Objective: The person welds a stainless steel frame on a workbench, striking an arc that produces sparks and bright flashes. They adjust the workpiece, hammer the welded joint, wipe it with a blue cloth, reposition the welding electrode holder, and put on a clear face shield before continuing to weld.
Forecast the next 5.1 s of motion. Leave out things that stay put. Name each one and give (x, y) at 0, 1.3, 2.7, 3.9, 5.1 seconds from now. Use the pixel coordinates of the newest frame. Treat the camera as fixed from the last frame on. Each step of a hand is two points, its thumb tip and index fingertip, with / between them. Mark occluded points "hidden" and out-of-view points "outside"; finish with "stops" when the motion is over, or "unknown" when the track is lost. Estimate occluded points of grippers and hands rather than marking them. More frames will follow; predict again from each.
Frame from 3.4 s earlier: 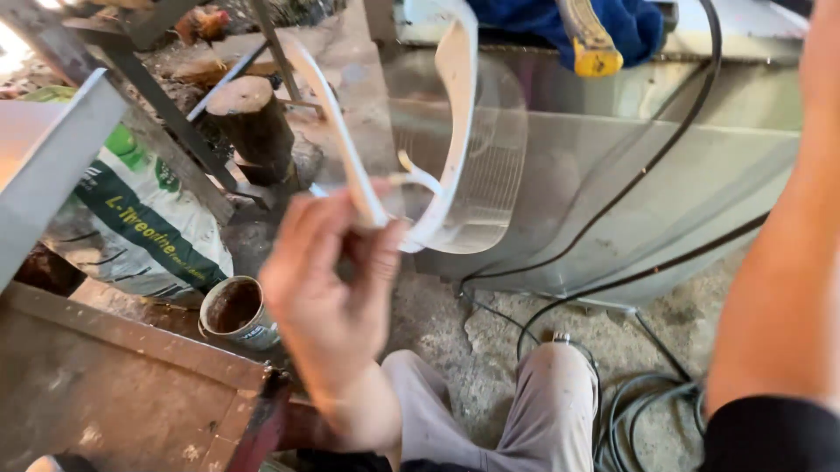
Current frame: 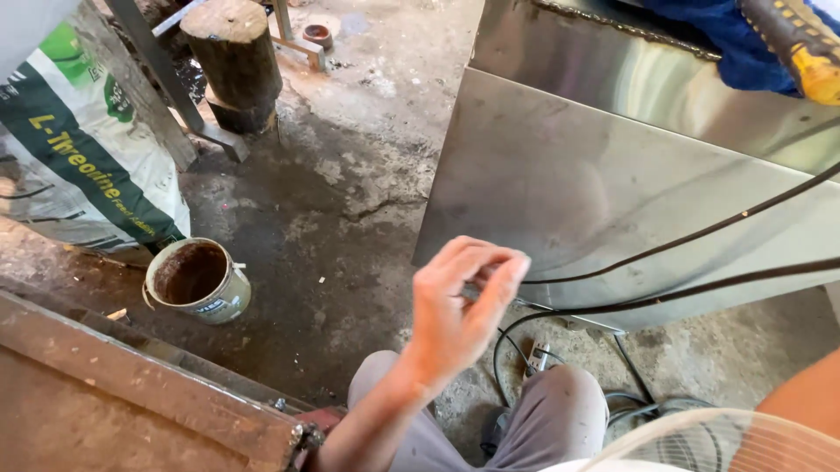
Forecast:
black welding electrode holder: hidden (550, 196) (542, 159) stops
left hand: (516, 261)/(516, 255) (527, 229)/(497, 197) (528, 225)/(480, 167) stops

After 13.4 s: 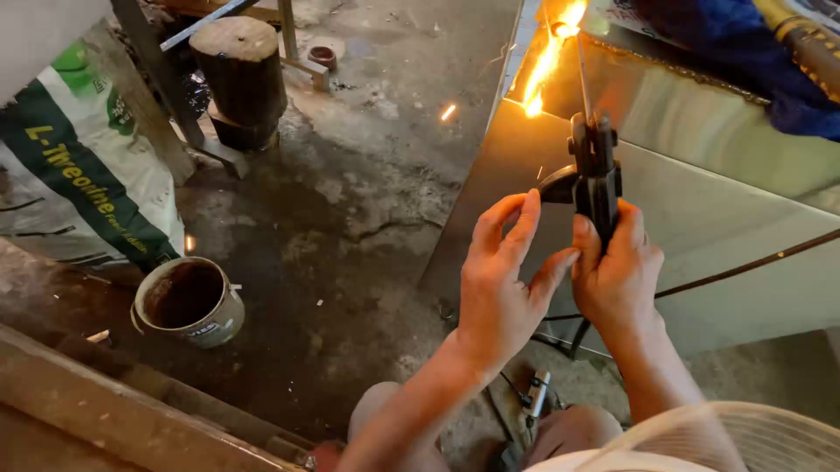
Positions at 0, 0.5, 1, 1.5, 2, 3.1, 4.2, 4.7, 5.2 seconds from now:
black welding electrode holder: (596, 178) (592, 172) (593, 170) (596, 171) (594, 170) (581, 299) outside outside outside
left hand: (568, 251)/(532, 191) (570, 251)/(533, 187) (568, 254)/(534, 190) (571, 252)/(535, 188) (570, 252)/(534, 187) (510, 191)/(507, 194) unknown
right hand: (578, 219)/(602, 204) (577, 215)/(602, 203) (577, 215)/(601, 197) (579, 214)/(605, 202) (578, 214)/(601, 202) (595, 312)/(601, 278) outside outside outside

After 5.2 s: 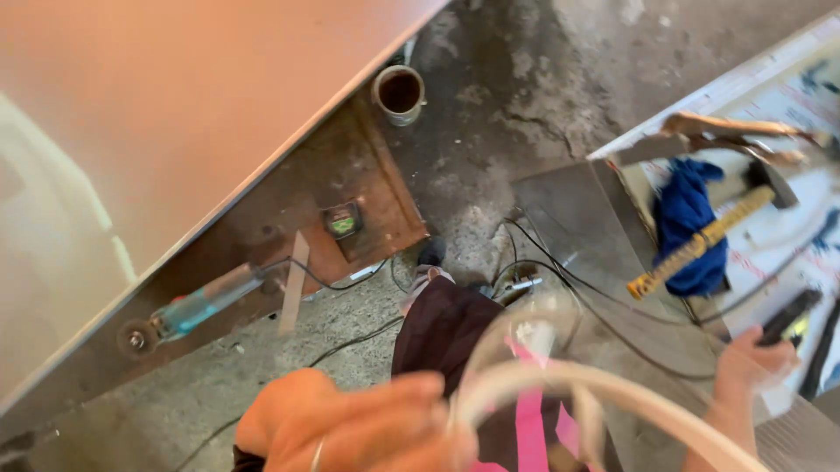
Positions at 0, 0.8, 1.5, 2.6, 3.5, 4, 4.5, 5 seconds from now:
clear face shield with white frame: (558, 387) (212, 111) (181, 103) stops
black welding electrode holder: (785, 321) (770, 337) (775, 331) stops
yellow-handled hammer: (711, 233) (711, 233) (726, 228) (746, 241) (744, 241) (762, 277) (650, 278) (602, 248)
blue cloth: (688, 229) (688, 229) (688, 229) (597, 180) (591, 177) (590, 178) (603, 188) (497, 151)
left hand: (446, 436)/(449, 433) (206, 143)/(204, 144) (670, 242)/(694, 218) (597, 164)/(599, 153) (589, 155)/(587, 150) (588, 164)/(583, 155) (595, 166)/(591, 157) (493, 146)/(492, 138)
right hand: (754, 337)/(770, 344) (742, 327)/(785, 350) (677, 263)/(731, 269) (709, 289)/(728, 282) (707, 275)/(730, 283) (720, 313)/(727, 314) (652, 316)/(663, 313) (617, 274)/(629, 265)

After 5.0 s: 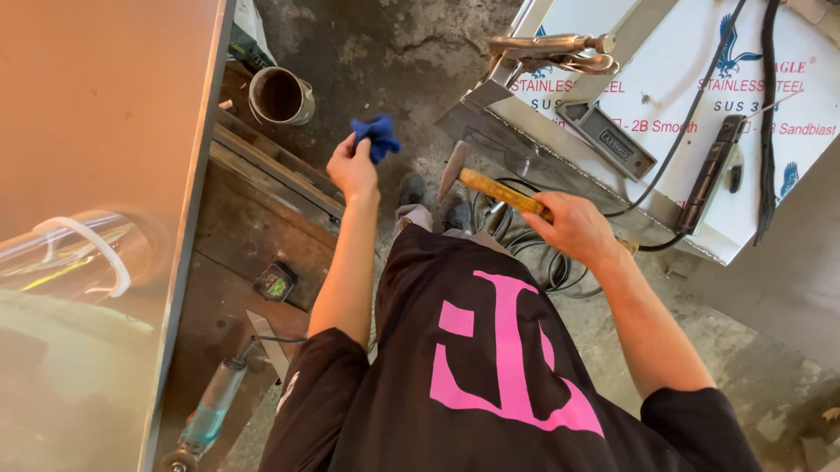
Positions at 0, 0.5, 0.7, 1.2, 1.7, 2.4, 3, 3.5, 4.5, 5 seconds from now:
yellow-handled hammer: (505, 194) (479, 164) (490, 152) (534, 175) (624, 161) (624, 113) (645, 49) outside outside (817, 2)
blue cloth: (375, 136) (390, 161) (396, 164) (455, 139) (476, 120) (473, 117) (423, 24) outside (649, 2) (649, 2)
left hand: (366, 137)/(361, 128) (376, 162)/(376, 156) (385, 166)/(384, 161) (440, 139)/(440, 131) (460, 111)/(461, 105) (458, 106)/(458, 103) (415, 18)/(411, 5) outside outside (587, 2)/outside
right hand: (525, 218)/(535, 202) (506, 199)/(518, 188) (516, 188)/(527, 173) (558, 220)/(571, 203) (617, 225)/(628, 217) (612, 184)/(615, 184) (611, 128)/(631, 124) (614, 110)/(631, 102) (620, 200)/(630, 200) unknown

